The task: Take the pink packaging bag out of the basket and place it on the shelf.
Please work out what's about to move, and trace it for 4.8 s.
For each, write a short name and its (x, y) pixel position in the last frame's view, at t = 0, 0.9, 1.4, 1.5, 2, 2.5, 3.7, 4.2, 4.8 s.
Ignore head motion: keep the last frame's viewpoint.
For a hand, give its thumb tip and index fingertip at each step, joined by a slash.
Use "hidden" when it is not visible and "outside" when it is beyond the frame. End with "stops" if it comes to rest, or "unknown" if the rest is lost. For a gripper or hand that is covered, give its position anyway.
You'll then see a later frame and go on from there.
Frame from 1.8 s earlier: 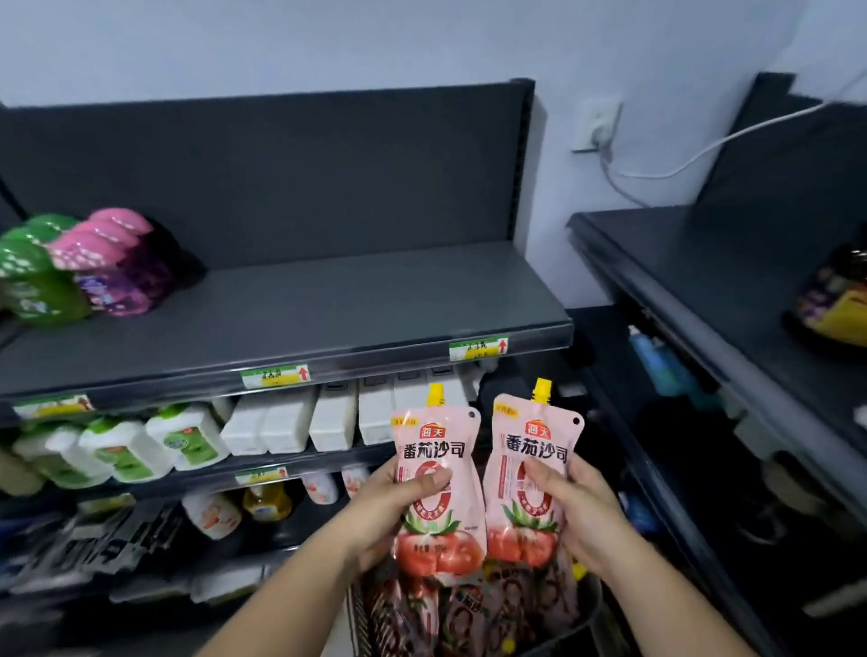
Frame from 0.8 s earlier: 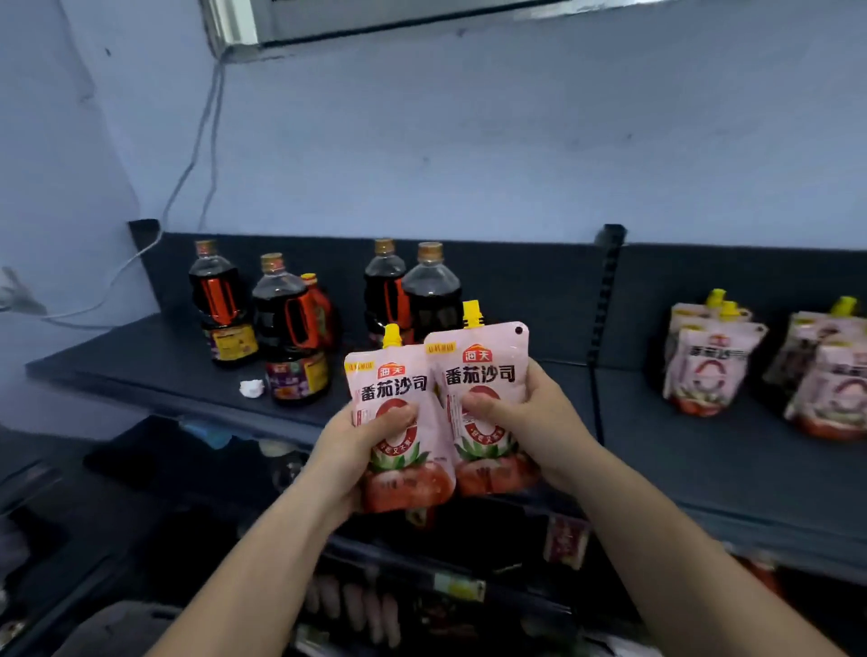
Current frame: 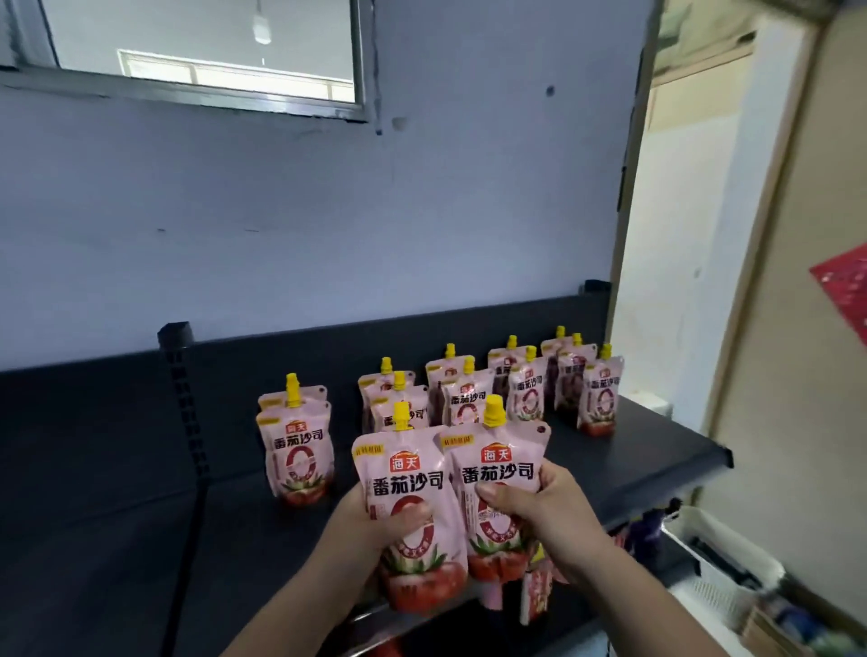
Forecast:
pink ketchup pouch: (410, 517) (468, 447) (493, 428) stops
pink ketchup pouch: (496, 501) (520, 464) (527, 441) (527, 440) (525, 432) (522, 430) (513, 431) stops
left hand: (431, 525)/(426, 493) (479, 496)/(457, 441) (501, 474)/(478, 439) (498, 474)/(474, 441) (498, 464)/(468, 435) (495, 462)/(462, 436) stops
right hand: (477, 495)/(477, 473) (520, 474)/(508, 448) (557, 464)/(545, 424) (558, 461)/(545, 423) (554, 451)/(554, 419) (553, 449)/(555, 420) (548, 448)/(544, 423) stops

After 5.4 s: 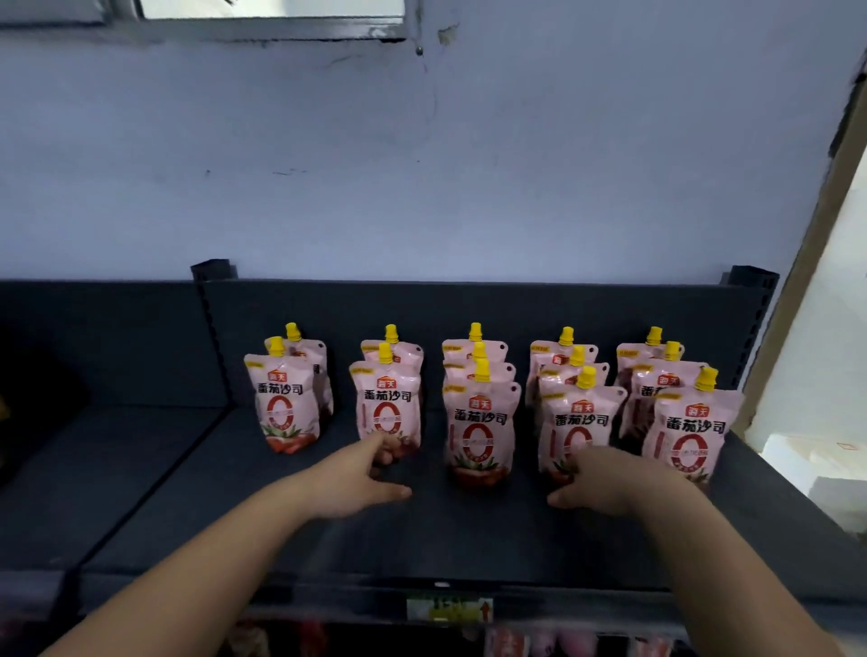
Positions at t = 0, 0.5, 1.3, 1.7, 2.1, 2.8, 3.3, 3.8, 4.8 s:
left hand: (411, 490)/(404, 443) (86, 559)/(92, 484) outside unknown
right hand: (547, 499)/(567, 467) (220, 495)/(246, 453) outside outside outside outside outside outside outside

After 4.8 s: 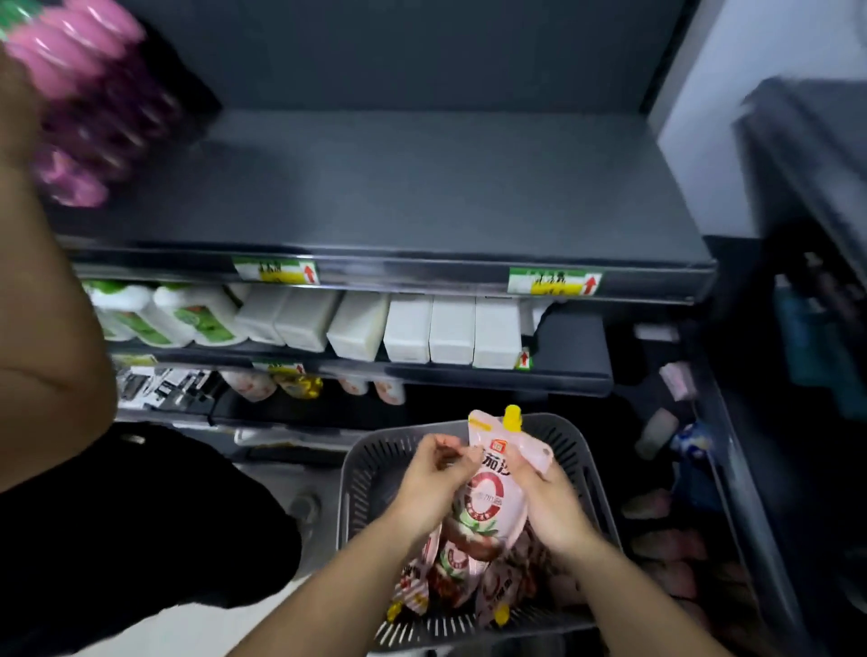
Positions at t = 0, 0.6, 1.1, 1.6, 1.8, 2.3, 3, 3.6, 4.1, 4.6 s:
pink ketchup pouch: (493, 488) (495, 474) (488, 475) (479, 477) (475, 469) (469, 494) (524, 507) (554, 524) (577, 478) (593, 484)
pink ketchup pouch: (416, 576) (416, 576) (416, 576) (416, 576) (416, 576) (416, 576) (416, 576) (433, 540) (484, 445) (530, 442)
left hand: (479, 456)/(466, 453) (510, 482)/(494, 478) (450, 427)/(491, 456) (466, 445)/(477, 455) (477, 482)/(472, 451) (476, 502)/(467, 478) (441, 532)/(464, 511) (444, 542)/(441, 526) (497, 454)/(491, 426) (534, 527)/(531, 403)
right hand: (502, 445)/(485, 441) (527, 392)/(499, 417) (496, 454)/(480, 447) (489, 452)/(479, 458) (483, 449)/(477, 457) (463, 508)/(464, 500) (515, 530)/(529, 503) (539, 552)/(554, 520) (565, 486)/(582, 452) (531, 454)/(548, 401)

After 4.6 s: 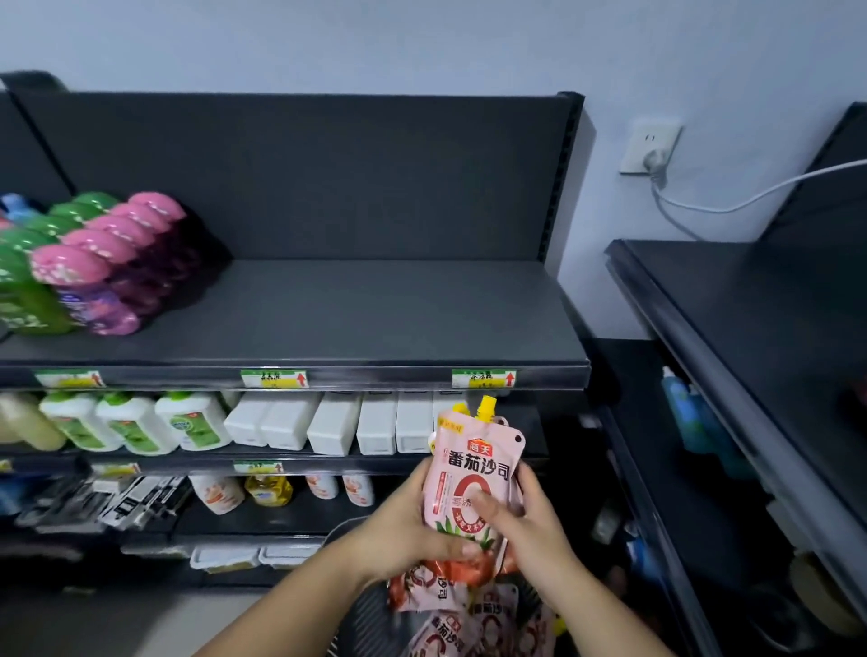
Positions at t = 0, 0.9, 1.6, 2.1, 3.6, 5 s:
pink ketchup pouch: (507, 512) (479, 455) (492, 446) (619, 547) hidden hidden
pink ketchup pouch: (469, 494) (426, 464) (403, 440) (540, 510) hidden hidden
left hand: (474, 558)/(469, 466) (441, 520)/(443, 450) (427, 435)/(432, 421) (593, 537)/(567, 467) unknown
right hand: (467, 498)/(481, 463) (433, 460)/(460, 413) (500, 438)/(496, 424) (616, 523)/(607, 490) unknown

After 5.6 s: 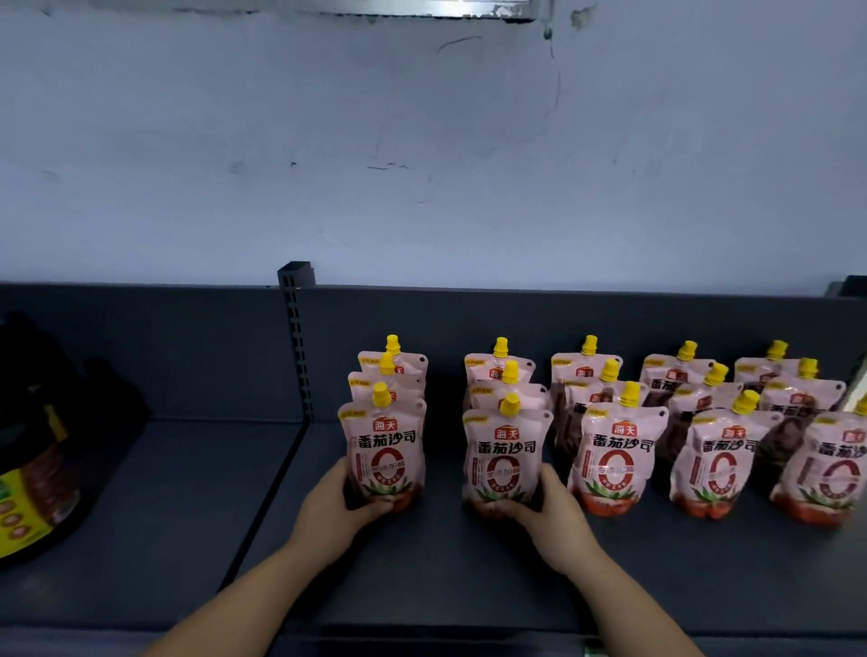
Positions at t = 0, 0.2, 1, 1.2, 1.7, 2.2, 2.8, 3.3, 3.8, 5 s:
left hand: (393, 506)/(374, 456) (389, 506)/(372, 456) (376, 513)/(369, 467) (378, 514)/(368, 474) (338, 531)/(322, 500) outside unknown
right hand: (496, 508)/(514, 474) (500, 507)/(516, 478) (508, 506)/(520, 477) (512, 515)/(524, 481) (536, 571)/(539, 511) (286, 583)/(286, 520) outside outside outside outside

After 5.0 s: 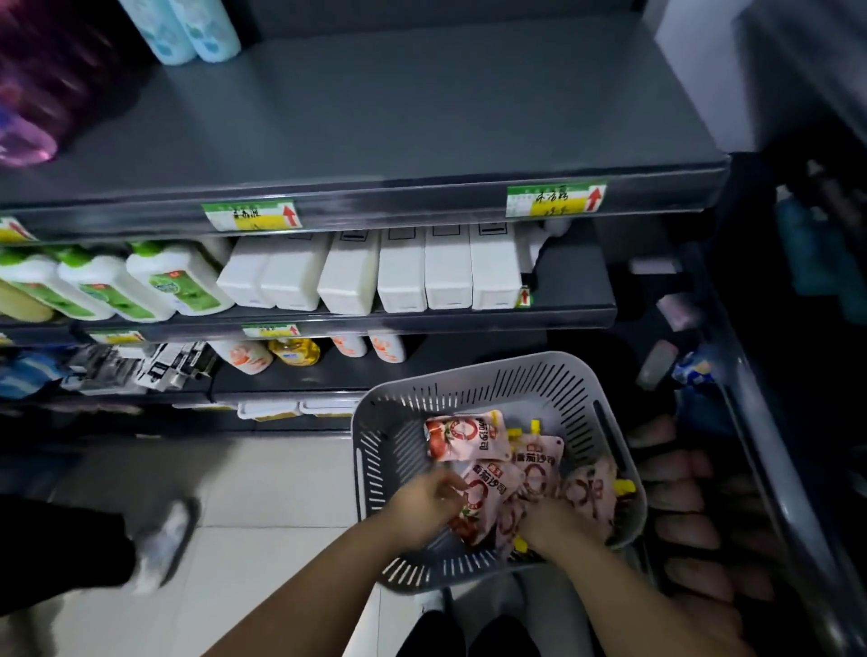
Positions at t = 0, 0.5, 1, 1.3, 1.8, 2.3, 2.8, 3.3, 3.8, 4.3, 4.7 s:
pink ketchup pouch: (515, 522) (515, 456) (527, 432) (519, 428) (462, 434) (458, 438) (452, 430) (458, 411) (450, 414) (470, 434) (545, 471)
pink ketchup pouch: (591, 493) (591, 493) (591, 493) (591, 493) (591, 493) (583, 477) (540, 462) (548, 445) (527, 450) (554, 469) (705, 514)
left hand: (459, 501)/(463, 487) (493, 456)/(498, 398) (549, 446)/(543, 418) (547, 436)/(539, 420) (476, 448)/(476, 424) (476, 449)/(476, 426) (478, 444)/(470, 419) (490, 424)/(492, 401) (495, 435)/(491, 403) (520, 456)/(509, 416) (614, 516)/(584, 435)
right hand: (514, 512)/(520, 520) (541, 429)/(557, 441) (551, 356)/(545, 362) (546, 346)/(534, 369) (556, 491)/(572, 487) (580, 467)/(563, 482) (564, 447)/(569, 458) (574, 354)/(568, 369) (546, 350)/(545, 369) (547, 500)/(544, 450) (705, 580)/(690, 480)

